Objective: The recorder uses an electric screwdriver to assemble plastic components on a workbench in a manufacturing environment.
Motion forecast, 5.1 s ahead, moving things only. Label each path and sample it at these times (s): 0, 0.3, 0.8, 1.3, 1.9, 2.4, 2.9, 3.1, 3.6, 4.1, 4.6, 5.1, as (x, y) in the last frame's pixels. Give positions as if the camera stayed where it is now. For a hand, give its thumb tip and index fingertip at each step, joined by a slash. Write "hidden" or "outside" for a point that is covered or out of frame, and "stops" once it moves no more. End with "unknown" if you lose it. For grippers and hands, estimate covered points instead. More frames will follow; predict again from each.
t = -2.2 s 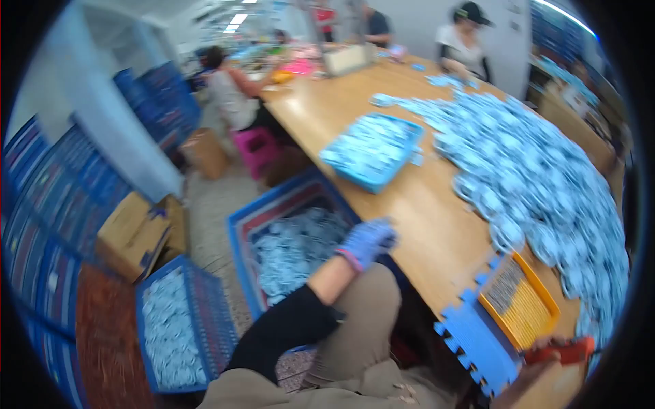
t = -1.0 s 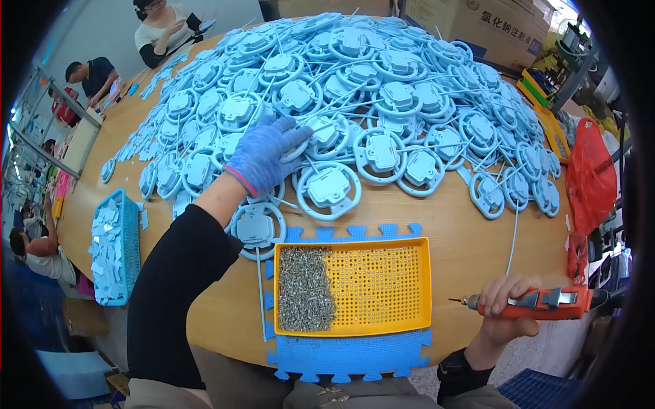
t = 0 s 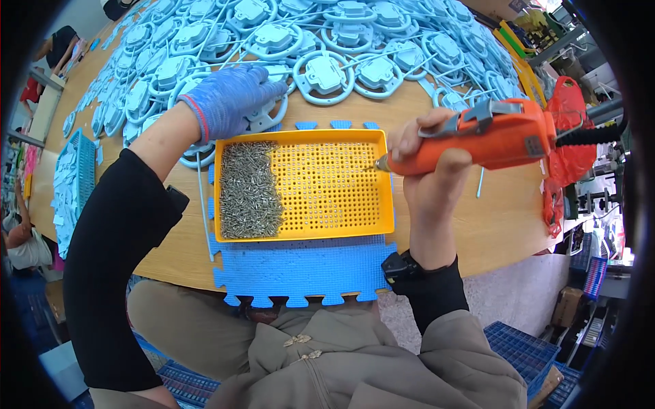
orange electric screwdriver: (471, 141) (468, 120) (454, 115) (475, 213) (280, 347) (277, 320) (467, 138) (454, 132) (464, 127) (456, 123) (484, 134) (382, 329)
light blue plastic wheel with stem: (257, 104) (261, 100) (259, 107) (259, 277) (262, 281) (261, 279) hidden hidden hidden hidden hidden hidden
light blue plastic wheel with stem: hidden hidden hidden (205, 109) (205, 109) (205, 109) (205, 109) (205, 109) (206, 111) (169, 243) (280, 280) (291, 279)
left hand: (249, 118)/(278, 88) (262, 115)/(279, 79) (257, 134)/(265, 45) (270, 296)/(245, 255) (284, 286)/(240, 249) (280, 284)/(253, 242) (163, 278)/(146, 239) (179, 188)/(172, 141) (198, 122)/(203, 74) (171, 262)/(133, 212) (287, 311)/(248, 272) (299, 292)/(270, 248)
right hand: (457, 162)/(422, 119) (465, 132)/(427, 101) (439, 124)/(414, 104) (532, 272)/(437, 162) (261, 387)/(250, 299) (252, 364)/(245, 287) (450, 146)/(424, 118) (438, 141)/(413, 114) (447, 132)/(424, 109) (441, 122)/(423, 108) (477, 133)/(450, 103) (377, 380)/(336, 288)

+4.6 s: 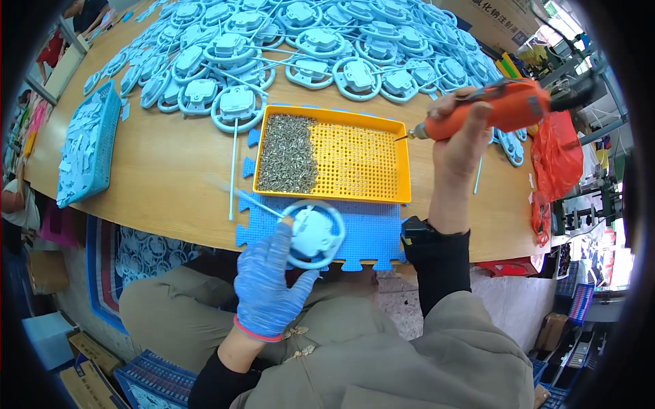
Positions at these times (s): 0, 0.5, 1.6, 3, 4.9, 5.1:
orange electric screwdriver: (485, 110) (442, 212) (476, 119) (411, 203) (483, 128) (482, 128)
light blue plastic wheel with stem: (237, 105) (237, 105) (237, 105) (297, 238) hidden hidden
light blue plastic wheel with stem: hidden hidden hidden hidden (194, 72) (167, 87)
left hand: (310, 272)/(284, 221) (323, 254)/(308, 200) (196, 191)/(183, 151) (256, 256)/(270, 241) (239, 95)/(240, 93) (202, 126)/(207, 117)
right hand: (481, 106)/(462, 94) (446, 261)/(394, 200) (467, 117)/(454, 107) (392, 251)/(358, 189) (493, 144)/(456, 117) (491, 143)/(452, 115)

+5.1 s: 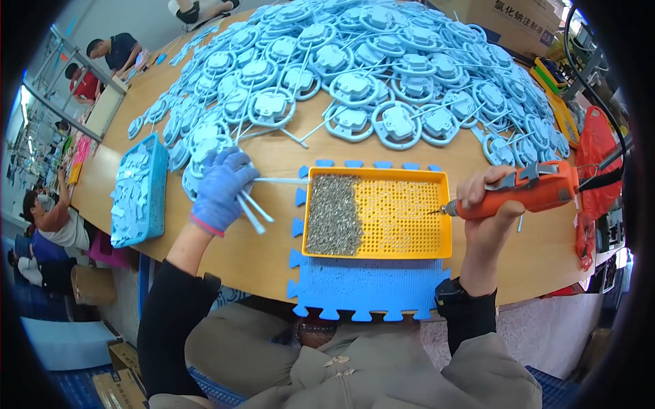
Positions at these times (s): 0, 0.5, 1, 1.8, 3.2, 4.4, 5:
orange electric screwdriver: (515, 191) (500, 179) (493, 178) (488, 180) (493, 273) (464, 291) (482, 260)
light blue plastic wheel with stem: (210, 151) (260, 223) (372, 279) (373, 274) (380, 293) (385, 288) (372, 286)
light blue plastic wheel with stem: hidden (261, 241) (284, 282) (270, 205) stops
light blue plastic wheel with stem: hidden (263, 268) (256, 298) (228, 236) stops
left hand: (249, 186)/(253, 178) (270, 298)/(270, 276) (338, 361)/(354, 354) (299, 300)/(318, 295) (379, 298)/(371, 274) (393, 303)/(373, 259) (377, 297)/(359, 262)
right hand: (521, 213)/(487, 174) (495, 191)/(471, 164) (486, 190)/(463, 164) (491, 187)/(467, 163) (536, 308)/(469, 253) (448, 330)/(427, 266) (503, 284)/(450, 238)

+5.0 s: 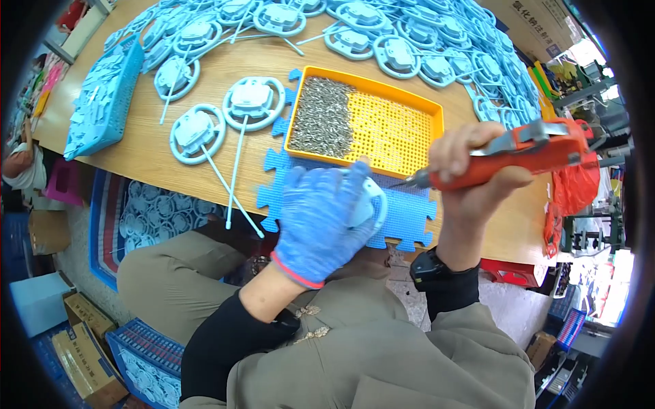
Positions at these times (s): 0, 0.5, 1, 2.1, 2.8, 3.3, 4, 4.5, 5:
orange electric screwdriver: (507, 156) (506, 109) (497, 106) (431, 160) (508, 122) (500, 115) (468, 159) (444, 151) (511, 131)
light blue plastic wheel with stem: (254, 102) (254, 102) (257, 93) (323, 206) hidden hidden hidden hidden hidden
light blue plastic wheel with stem: (196, 133) (196, 133) (196, 133) (196, 133) (196, 133) (211, 133) (337, 203) (338, 202) hidden
left hand: (365, 214)/(354, 164) (181, 188)/(160, 149) (261, 103)/(239, 65) (341, 214)/(326, 160) (203, 166)/(184, 121) (212, 141)/(186, 105) (349, 215)/(341, 153) (351, 213)/(342, 157) (199, 208)/(190, 151)
right hand: (530, 181)/(470, 135) (509, 111)/(476, 92) (495, 108)/(465, 96) (406, 218)/(357, 156) (506, 124)/(483, 106) (496, 113)/(470, 101) (473, 204)/(408, 139) (408, 196)/(380, 148) (534, 156)/(483, 113)

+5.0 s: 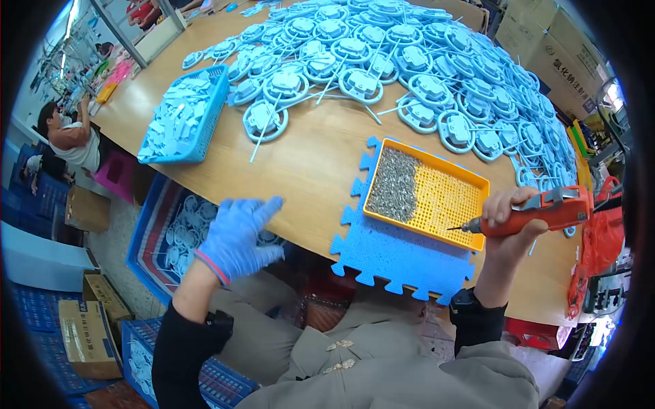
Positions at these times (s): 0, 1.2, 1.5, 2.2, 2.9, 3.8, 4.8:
orange electric screwdriver: (532, 213) (536, 204) (541, 212) (532, 191) (529, 193) (492, 247) (502, 195)
light blue plastic wheel with stem: hidden (328, 177) (328, 177) (328, 177) (329, 179) (392, 257) hidden
light blue plastic wheel with stem: hidden (289, 224) (289, 224) (289, 190) (281, 197) stops
light blue plastic wheel with stem: hidden (337, 145) (284, 146) stops
left hand: (277, 244)/(279, 194) (327, 131)/(320, 107) (295, 145)/(295, 112) (304, 208)/(306, 168) (290, 197)/(296, 185) (357, 264)/(361, 257) (265, 213)/(267, 178)
right hand: (545, 233)/(515, 197) (547, 221)/(525, 188) (547, 228)/(525, 195) (527, 194)/(512, 175) (522, 196)/(505, 181) (475, 276)/(455, 232) (496, 204)/(475, 182)

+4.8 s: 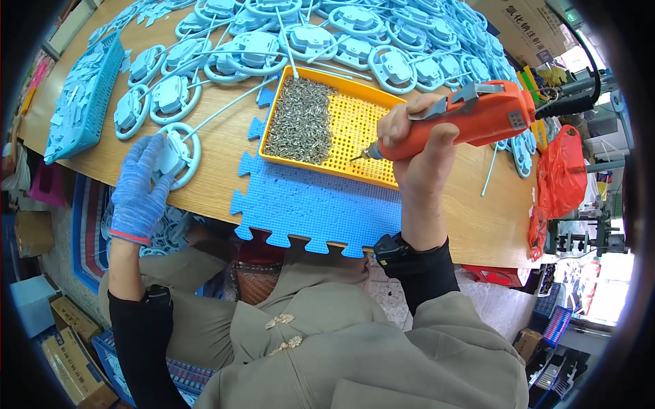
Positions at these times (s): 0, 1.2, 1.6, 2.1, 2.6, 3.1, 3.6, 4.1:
orange electric screwdriver: (458, 121) (282, 213) (276, 213) (492, 140) (476, 122) (469, 117) (484, 151) (360, 143)
light blue plastic wheel with stem: (172, 155) (257, 204) (258, 204) hidden hidden hidden hidden hidden
light blue plastic wheel with stem: (131, 110) (131, 110) (131, 110) (131, 110) (136, 107) (123, 153) (282, 207) (281, 209)
left hand: (164, 181)/(158, 140) (280, 224)/(225, 180) (280, 215)/(246, 163) (181, 181)/(136, 154) (151, 113)/(151, 91) (137, 147)/(134, 136) (307, 259)/(313, 254) (306, 259)/(317, 253)
right hand: (451, 132)/(416, 105) (247, 290)/(235, 192) (223, 292)/(225, 203) (518, 168)/(458, 111) (479, 137)/(437, 104) (457, 124)/(432, 103) (527, 205)/(437, 121) (304, 212)/(282, 142)

